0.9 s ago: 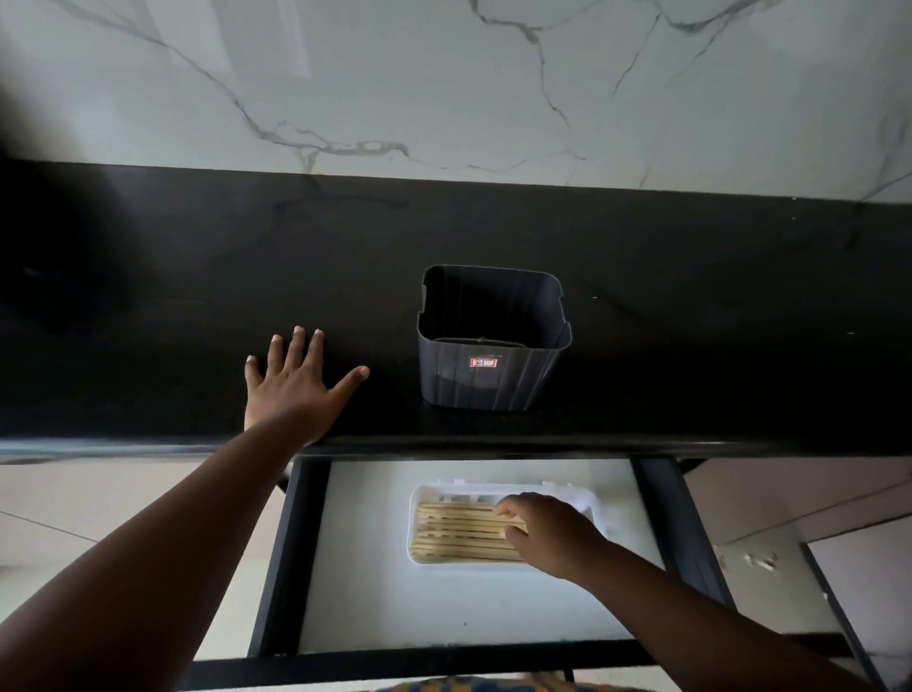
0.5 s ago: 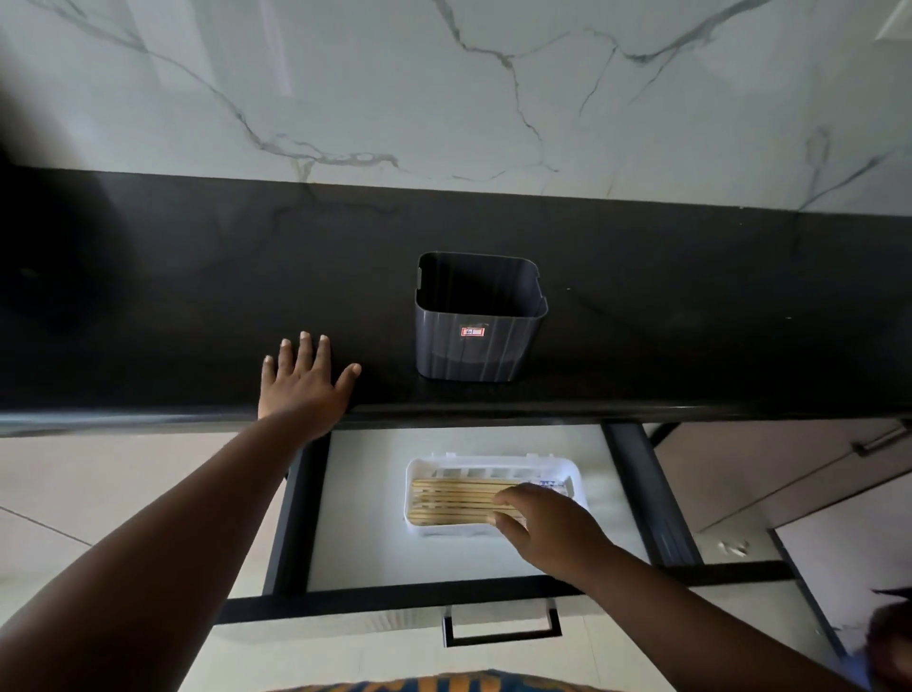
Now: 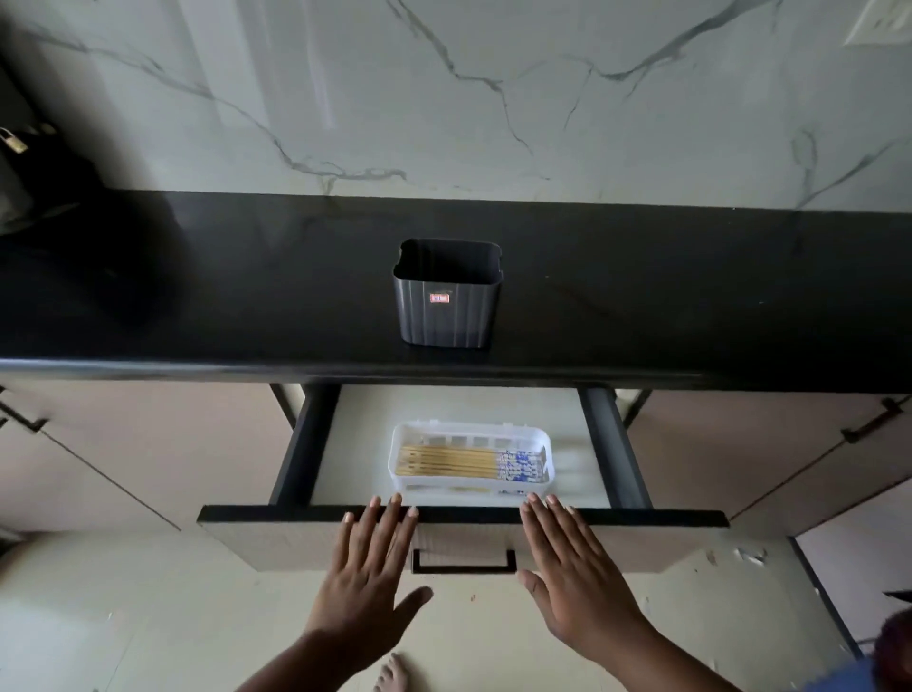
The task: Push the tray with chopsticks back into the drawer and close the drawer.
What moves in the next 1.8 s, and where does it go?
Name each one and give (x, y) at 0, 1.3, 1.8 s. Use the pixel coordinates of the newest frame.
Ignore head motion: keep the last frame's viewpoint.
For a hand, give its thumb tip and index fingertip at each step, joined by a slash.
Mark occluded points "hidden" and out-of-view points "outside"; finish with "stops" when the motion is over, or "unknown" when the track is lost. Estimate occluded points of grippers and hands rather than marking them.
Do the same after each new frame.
drawer with black handle: (463, 502) (461, 453) (457, 420)
left hand: (429, 596)/(409, 520) (377, 557)/(380, 465) (345, 476)/(374, 417)
right hand: (522, 569)/(529, 514) (521, 504)/(529, 429) (502, 511)/(507, 441)

